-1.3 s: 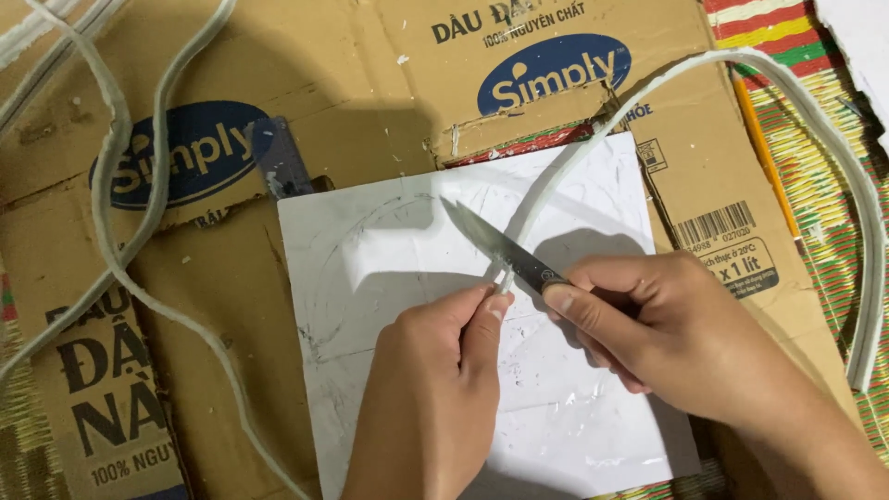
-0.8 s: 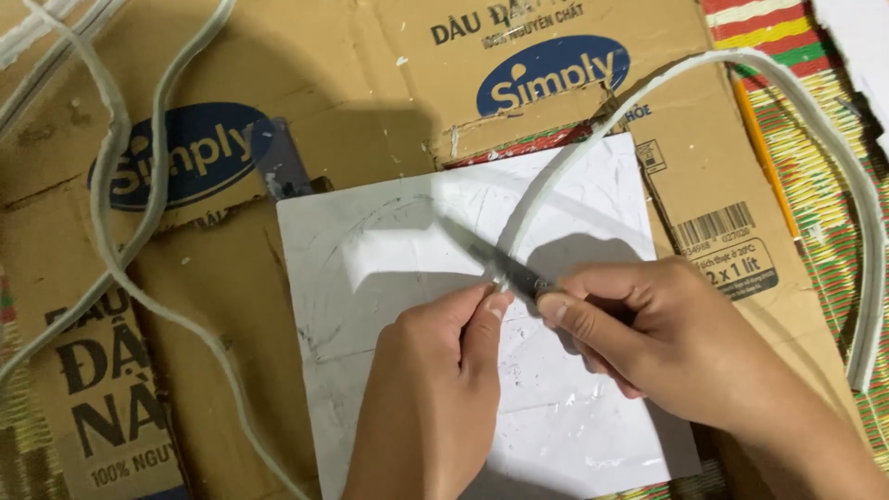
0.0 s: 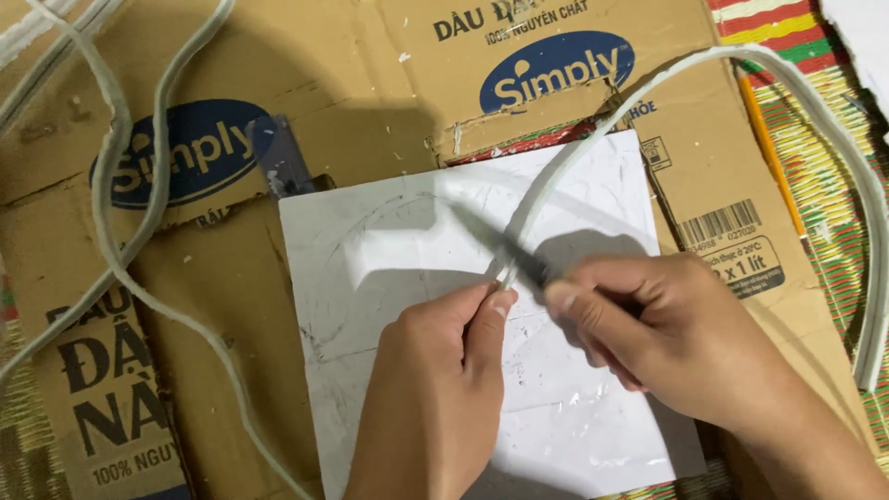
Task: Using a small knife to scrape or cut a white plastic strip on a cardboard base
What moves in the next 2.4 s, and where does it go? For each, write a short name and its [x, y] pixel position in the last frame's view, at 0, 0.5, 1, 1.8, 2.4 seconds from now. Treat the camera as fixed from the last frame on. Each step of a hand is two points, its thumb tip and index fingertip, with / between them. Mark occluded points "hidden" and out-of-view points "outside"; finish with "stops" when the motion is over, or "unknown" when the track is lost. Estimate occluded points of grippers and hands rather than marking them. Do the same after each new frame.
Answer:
small knife with dark handle: [520, 258] [537, 251] [513, 276] [514, 272] [515, 258]
left hand: [501, 307]/[507, 316] [502, 307]/[507, 315] [500, 312]/[506, 326] [501, 308]/[500, 333] [501, 309]/[498, 361]
right hand: [551, 321]/[569, 367] [556, 321]/[576, 370] [554, 312]/[575, 361] [555, 305]/[580, 359] [562, 297]/[580, 352]

